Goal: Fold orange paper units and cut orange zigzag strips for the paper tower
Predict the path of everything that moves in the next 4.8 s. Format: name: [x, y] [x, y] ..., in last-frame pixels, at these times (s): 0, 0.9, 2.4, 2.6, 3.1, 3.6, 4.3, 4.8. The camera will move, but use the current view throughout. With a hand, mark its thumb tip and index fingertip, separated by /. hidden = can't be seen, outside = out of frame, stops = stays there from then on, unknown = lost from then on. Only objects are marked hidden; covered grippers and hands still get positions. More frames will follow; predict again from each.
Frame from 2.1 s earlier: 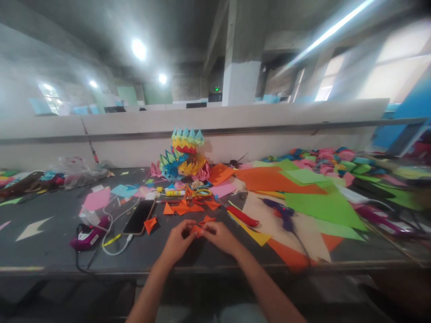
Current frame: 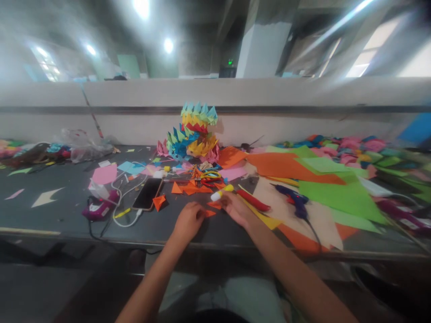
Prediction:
yellow and white glue stick: [222, 192] [207, 201] [204, 201] [206, 200] [208, 204] [218, 196] [209, 198] [228, 195]
folded orange paper unit: [209, 214] [206, 212] hidden [208, 212] [208, 212] [208, 212] [207, 213] [211, 231]
left hand: [204, 211]/[206, 214] [203, 214]/[206, 213] [201, 215]/[204, 214] [201, 215]/[205, 214] [201, 215]/[204, 214] [202, 214]/[205, 213] [201, 214]/[205, 214] [208, 248]/[210, 235]
right hand: [222, 188]/[222, 191] [207, 207]/[204, 198] [208, 206]/[203, 196] [209, 205]/[205, 195] [209, 206]/[206, 197] [216, 199]/[214, 191] [209, 202]/[206, 192] [230, 190]/[227, 189]

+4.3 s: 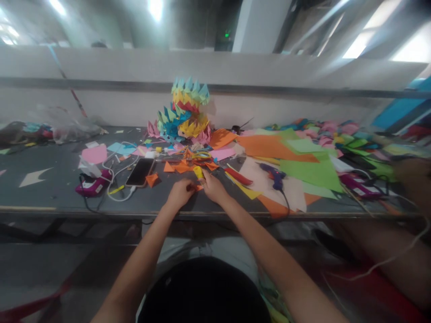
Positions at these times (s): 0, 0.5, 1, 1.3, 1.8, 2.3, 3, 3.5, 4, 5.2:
yellow and white glue stick: [199, 174] [217, 170] [210, 172] [203, 177] [203, 174] [216, 172] [210, 175] [219, 173] [202, 179] [226, 171]
folded orange paper unit: [198, 188] [201, 201] [200, 188] stops
left hand: [193, 189]/[196, 189] [198, 215]/[201, 205] [196, 185]/[198, 184] [196, 185]/[196, 184] [196, 186]/[196, 185] [197, 185]/[196, 185] [197, 185]/[196, 185] [197, 185]/[196, 185] [196, 185]/[196, 185] [197, 186]/[199, 183]
right hand: [200, 178]/[197, 169] [219, 166]/[216, 166] [210, 172]/[210, 166] [202, 181]/[201, 172] [206, 178]/[205, 169] [217, 169]/[218, 165] [209, 177]/[209, 170] [218, 169]/[217, 170] [201, 182]/[201, 173] [226, 167]/[227, 169]

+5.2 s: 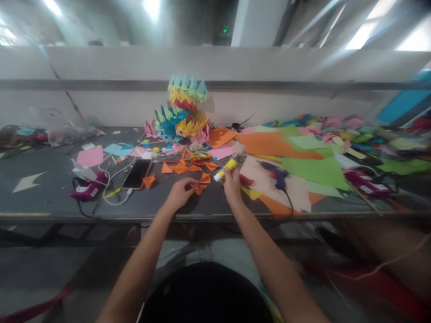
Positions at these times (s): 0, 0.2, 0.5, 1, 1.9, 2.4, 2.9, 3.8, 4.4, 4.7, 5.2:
yellow and white glue stick: [225, 170] [225, 170] [220, 171] [205, 179] [228, 169] [246, 140] [238, 147] [236, 154] stops
folded orange paper unit: [149, 181] [149, 181] [149, 181] [149, 181] [149, 181] [155, 179] [162, 178] [189, 180] [205, 180] [206, 181] [214, 182]
left hand: [196, 187]/[197, 184] [195, 184]/[197, 183] [199, 191]/[201, 187] [197, 190]/[200, 190] [195, 190]/[199, 190] [167, 175]/[165, 172] [160, 177]/[158, 179] [198, 183]/[194, 176] [205, 184]/[205, 184] [206, 186]/[205, 185] [201, 188]/[201, 185]
right hand: [226, 167]/[226, 168] [226, 167]/[226, 168] [220, 169]/[220, 167] [203, 183]/[202, 172] [228, 170]/[235, 169] [246, 146]/[247, 147] [235, 147]/[237, 149] [233, 160]/[232, 159] [211, 179]/[210, 180] [208, 184]/[207, 184] [216, 182]/[216, 184]

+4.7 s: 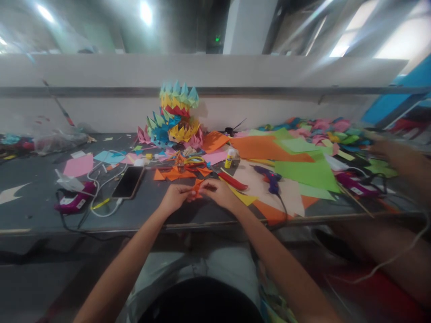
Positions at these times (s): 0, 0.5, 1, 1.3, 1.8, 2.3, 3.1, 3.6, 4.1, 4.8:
folded orange paper unit: [194, 197] [194, 197] [194, 195] [191, 189] [188, 188] [189, 188] [192, 191] [192, 196] stops
folded orange paper unit: [197, 188] [206, 189] [211, 193] [209, 193] [202, 193] [201, 191] [200, 192] [200, 196] [199, 193] [204, 194]
left hand: [198, 193]/[197, 192] [193, 195]/[193, 192] [192, 196]/[191, 198] [190, 190]/[189, 193] [186, 187]/[185, 186] [187, 187]/[185, 186] [191, 193]/[188, 193] [196, 200]/[196, 196] [195, 199]/[194, 198] [197, 200]/[193, 203]
right hand: [199, 191]/[199, 191] [209, 189]/[209, 190] [215, 196]/[216, 197] [212, 197]/[213, 197] [205, 196]/[206, 197] [204, 194]/[204, 196] [203, 191]/[203, 192] [203, 193]/[203, 194] [197, 198]/[199, 185] [196, 195]/[195, 197]

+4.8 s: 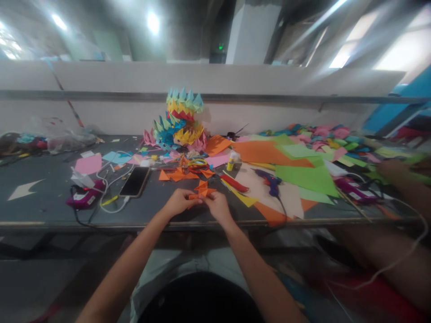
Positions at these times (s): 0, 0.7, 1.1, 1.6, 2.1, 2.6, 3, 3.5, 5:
yellow and white glue stick: [231, 161] [231, 161] [231, 161] [231, 161] [231, 161] [231, 161] [231, 161] [232, 162] [203, 190]
left hand: [201, 200]/[197, 203] [202, 201]/[198, 207] [201, 201]/[200, 204] [200, 200]/[199, 203] [201, 198]/[202, 197] [199, 193]/[198, 188] [200, 194]/[197, 194] [199, 196]/[197, 195] [197, 201]/[198, 202]
right hand: [200, 195]/[199, 197] [199, 201]/[197, 200] [202, 195]/[200, 193] [199, 201]/[198, 197] [202, 196]/[201, 194] [211, 190]/[209, 190] [216, 188]/[210, 188] [237, 170]/[229, 161] [200, 192]/[203, 190]

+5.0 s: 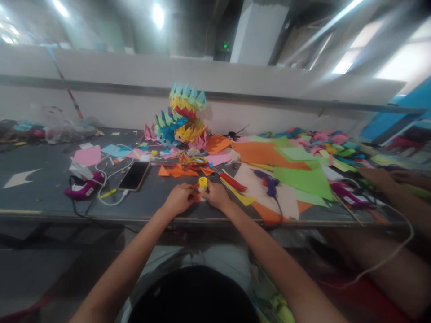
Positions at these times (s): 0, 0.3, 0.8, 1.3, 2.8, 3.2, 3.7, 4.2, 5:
yellow and white glue stick: [203, 188] [204, 188] [201, 188] [202, 189] [202, 187] [217, 182] [218, 181] [207, 182] [200, 185]
right hand: [199, 189]/[202, 187] [201, 188]/[205, 185] [197, 190]/[200, 185] [197, 191]/[200, 186] [199, 189]/[202, 188] [215, 176]/[218, 182] [217, 175]/[219, 182] [202, 184]/[205, 183] [196, 188]/[199, 186]

